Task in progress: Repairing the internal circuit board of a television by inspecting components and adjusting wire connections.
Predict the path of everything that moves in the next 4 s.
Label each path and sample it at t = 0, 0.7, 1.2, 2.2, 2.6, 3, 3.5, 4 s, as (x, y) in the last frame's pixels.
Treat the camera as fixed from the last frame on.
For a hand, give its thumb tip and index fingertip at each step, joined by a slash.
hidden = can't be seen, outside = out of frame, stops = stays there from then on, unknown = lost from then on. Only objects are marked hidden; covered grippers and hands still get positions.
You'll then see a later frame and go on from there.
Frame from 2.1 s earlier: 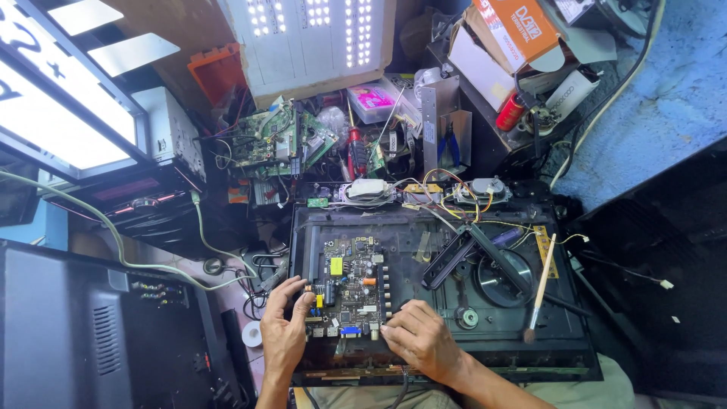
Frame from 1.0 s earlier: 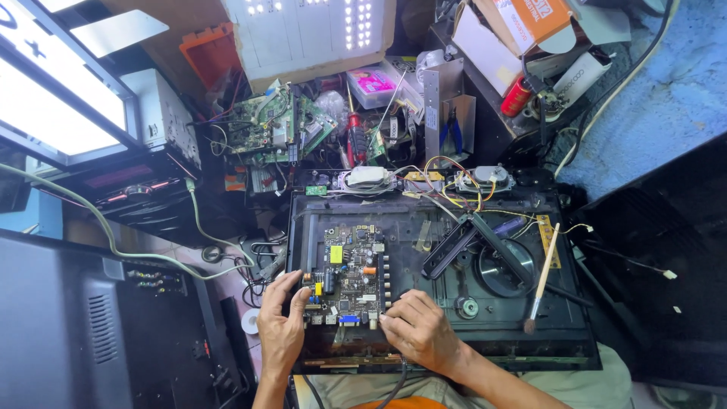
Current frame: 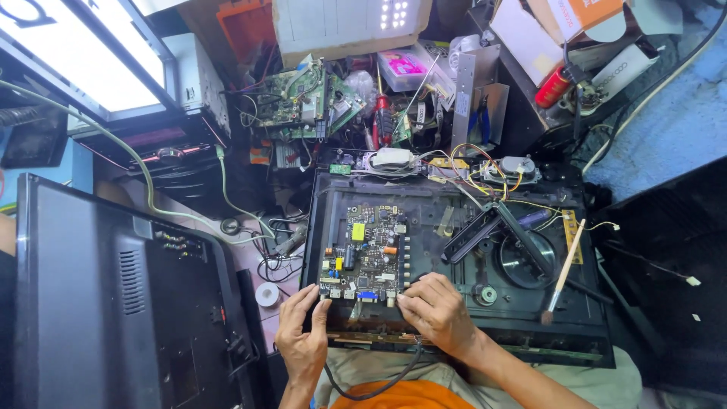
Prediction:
left hand: (327, 305)/(318, 289) (325, 303)/(320, 289) (344, 278)/(312, 254) (339, 269)/(321, 254) (344, 266)/(324, 247) (343, 268)/(339, 249) (344, 269)/(341, 254) (348, 268)/(331, 244)
right hand: (400, 306)/(404, 302) (400, 304)/(403, 302) (401, 304)/(403, 301) (398, 302)/(400, 296) (398, 304)/(399, 299) (399, 304)/(401, 300) (399, 307)/(400, 302) (418, 319)/(418, 303)

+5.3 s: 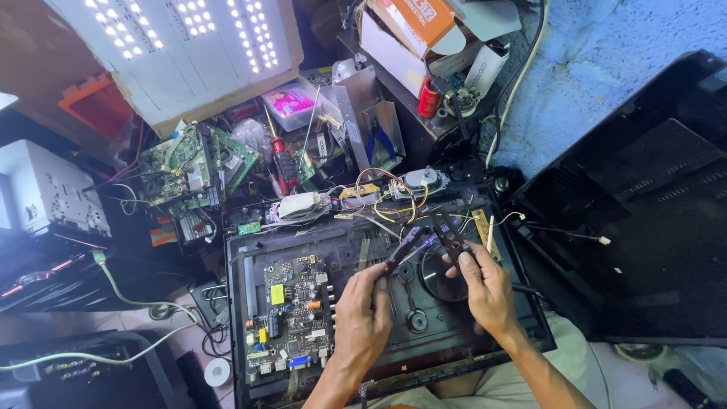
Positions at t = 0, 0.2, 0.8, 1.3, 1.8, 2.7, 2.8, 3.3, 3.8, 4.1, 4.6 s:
black plastic bracket with round holes: (450, 243) (440, 243) (414, 251) (411, 254) (413, 254) (345, 268) (349, 268) (349, 271) (350, 270) (351, 268) (383, 266)
black slotted plastic bracket: (401, 251) (377, 254) (370, 282) (373, 276) (355, 290) stops
left hand: (381, 284)/(385, 265) (365, 284)/(366, 265) (354, 296)/(367, 282) (384, 303)/(373, 286) (363, 319)/(344, 298) (287, 326)/(261, 312) stops
right hand: (464, 259)/(453, 246) (452, 263)/(445, 240) (432, 272)/(414, 255) (415, 287)/(414, 250) (410, 293)/(417, 251) (342, 303)/(348, 265) (344, 303)/(350, 263) (344, 303)/(351, 264) (345, 304)/(351, 260) (348, 302)/(354, 258) (386, 286)/(395, 247)

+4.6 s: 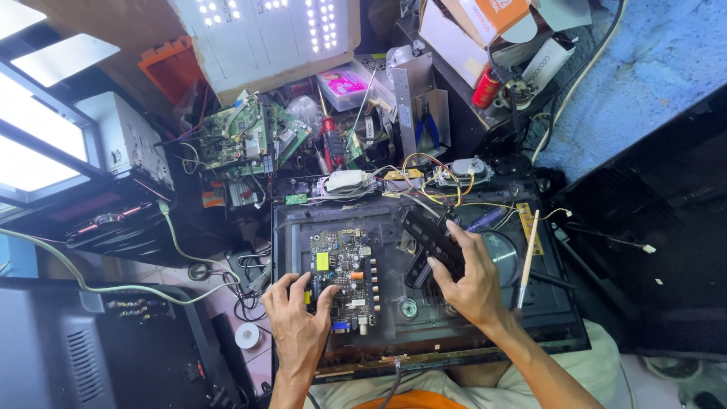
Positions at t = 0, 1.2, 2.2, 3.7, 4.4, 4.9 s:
black plastic bracket with round holes: (433, 242) (431, 252) stops
left hand: (334, 290)/(309, 277) (284, 274)/(296, 274) (294, 277)/(297, 279) (293, 276)/(296, 276) (301, 278)/(299, 279) (301, 279)/(299, 279)
right hand: (433, 261)/(450, 223) (431, 272)/(448, 241) (371, 332)/(364, 277) (374, 327)/(364, 282) stops

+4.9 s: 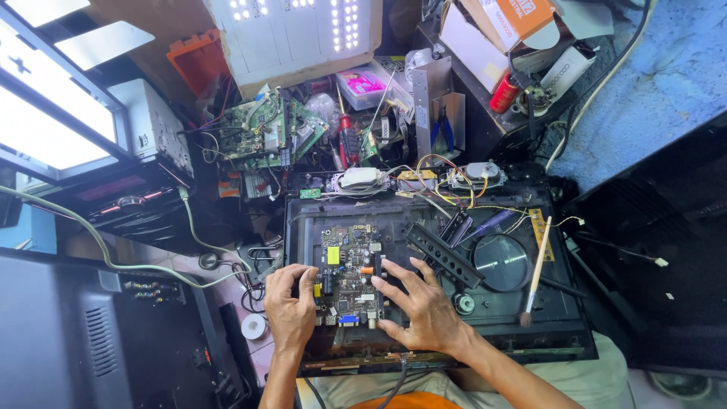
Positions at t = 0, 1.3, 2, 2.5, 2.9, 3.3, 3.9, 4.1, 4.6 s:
left hand: (314, 272)/(312, 272) (330, 288)/(313, 261) (361, 287)/(336, 248) (317, 289)/(302, 274) (318, 289)/(303, 271) (318, 285)/(304, 272) (316, 284)/(303, 270) (317, 285)/(304, 269) (323, 288)/(304, 268)

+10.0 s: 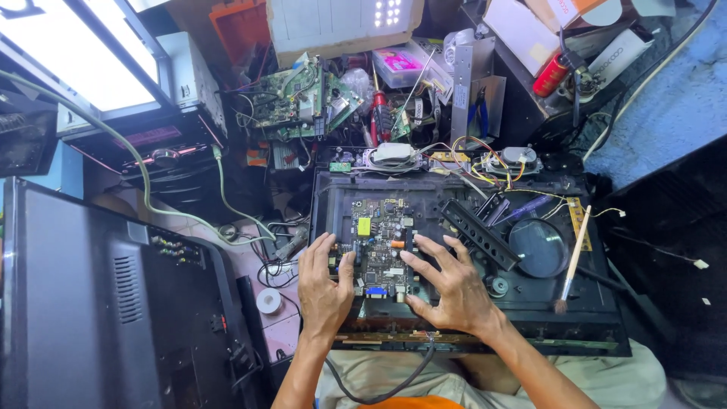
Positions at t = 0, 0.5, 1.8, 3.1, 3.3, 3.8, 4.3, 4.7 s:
black plastic bracket with round holes: (479, 234) (479, 234) (459, 228) (460, 220) (476, 216) (469, 224) stops
yellow and orange wire bundle: (479, 164) (479, 164) (455, 154) (479, 160) (486, 150) (513, 176) (483, 164) (482, 163)
left hand: (351, 253)/(334, 235) (348, 261)/(333, 238) (438, 212)/(441, 180) (459, 208)/(452, 199) (466, 197)/(465, 182) (416, 232)/(410, 214) (401, 229)/(393, 213) (355, 215)/(336, 194)
right hand: (407, 296)/(400, 254) (410, 304)/(405, 256) (463, 158)/(456, 149) (488, 174)/(486, 172) (499, 166)/(495, 164) (529, 198)/(522, 187) (498, 211)/(491, 193) (503, 189)/(496, 177)

